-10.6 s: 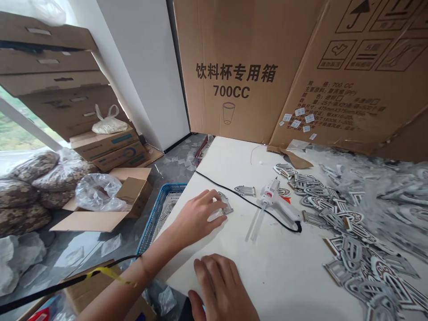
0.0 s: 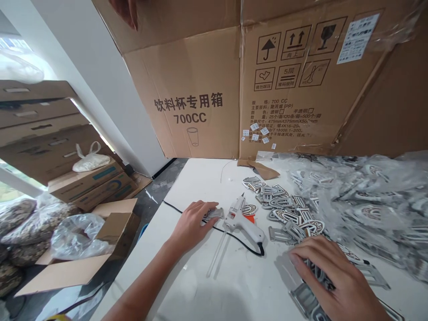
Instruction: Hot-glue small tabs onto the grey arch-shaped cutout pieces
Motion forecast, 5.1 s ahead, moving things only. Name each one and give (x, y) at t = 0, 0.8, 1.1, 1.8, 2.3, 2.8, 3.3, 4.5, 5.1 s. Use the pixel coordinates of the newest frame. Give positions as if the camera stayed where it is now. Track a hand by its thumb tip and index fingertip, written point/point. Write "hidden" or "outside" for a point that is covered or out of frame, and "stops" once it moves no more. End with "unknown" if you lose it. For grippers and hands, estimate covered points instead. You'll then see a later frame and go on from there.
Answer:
white hot glue gun: (241, 222) (241, 222) (236, 217) (290, 216) (294, 231) (286, 224) (277, 234) hidden (278, 217)
grey arch-shaped cutout: (214, 214) (202, 200) stops
grey arch-shaped cutout: (249, 210) (249, 210) (249, 210) (249, 210) (249, 210) (249, 210) hidden hidden (252, 224)
left hand: (216, 217)/(219, 207) (214, 211)/(207, 220) (217, 221)/(209, 228) (240, 252)/(231, 260) (229, 236)/(232, 229) (237, 232)/(242, 206) unknown
right hand: (294, 261)/(296, 267) (273, 244)/(269, 234) (245, 228)/(243, 220) (283, 230)/(283, 207) (265, 240)/(265, 220) (263, 230)/(259, 218) (254, 237)/(250, 224) unknown

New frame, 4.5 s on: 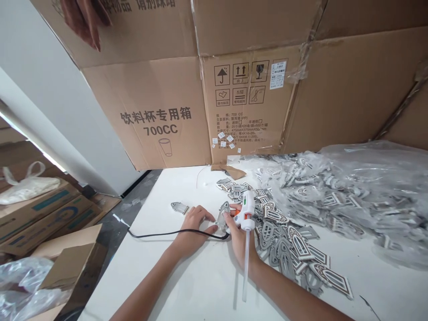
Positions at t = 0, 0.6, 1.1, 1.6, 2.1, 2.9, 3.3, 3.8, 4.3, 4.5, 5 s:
white hot glue gun: hidden (246, 210) (244, 210) (240, 212) (241, 211) (241, 211) (229, 203) (221, 202) (240, 182) (218, 198) (207, 212)
grey arch-shaped cutout: hidden (222, 218) (222, 215) (216, 213) (218, 215) (215, 215) (192, 202) (194, 201) (187, 232) (176, 193) (187, 199)
left hand: (215, 226)/(213, 222) (214, 227)/(211, 226) (217, 215)/(212, 216) (216, 215)/(211, 218) (216, 212)/(214, 219) (217, 211)/(212, 221) (195, 200)/(194, 207) (198, 202)/(194, 206) (191, 229)/(191, 232) (180, 194)/(179, 197) (192, 201)/(190, 201)

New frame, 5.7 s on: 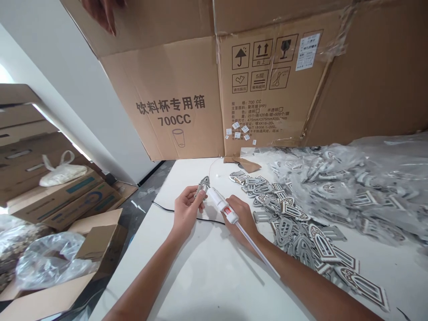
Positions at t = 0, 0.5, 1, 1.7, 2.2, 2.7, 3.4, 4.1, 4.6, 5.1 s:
white hot glue gun: (221, 204) (222, 205) (222, 205) (218, 206) (216, 210) (218, 211) (218, 210) (232, 191) (244, 185) (242, 186)
grey arch-shaped cutout: (202, 187) (202, 188) (200, 187) (191, 188) (193, 192) (194, 192) (194, 193) (204, 194) (219, 200) (219, 200)
left hand: (206, 191)/(204, 191) (206, 191)/(204, 191) (203, 191)/(201, 191) (199, 189)/(194, 187) (201, 189)/(192, 190) (201, 189)/(192, 191) (202, 190)/(193, 191) (208, 198)/(205, 185) (236, 247)/(231, 235) (233, 233)/(225, 233)
right hand: (226, 210)/(228, 216) (227, 211)/(230, 217) (228, 210)/(224, 213) (227, 213)/(219, 206) (225, 216)/(218, 211) (226, 215)/(222, 215) (225, 215)/(223, 216) (238, 199)/(234, 199) (241, 187)/(245, 188) (238, 187)/(240, 193)

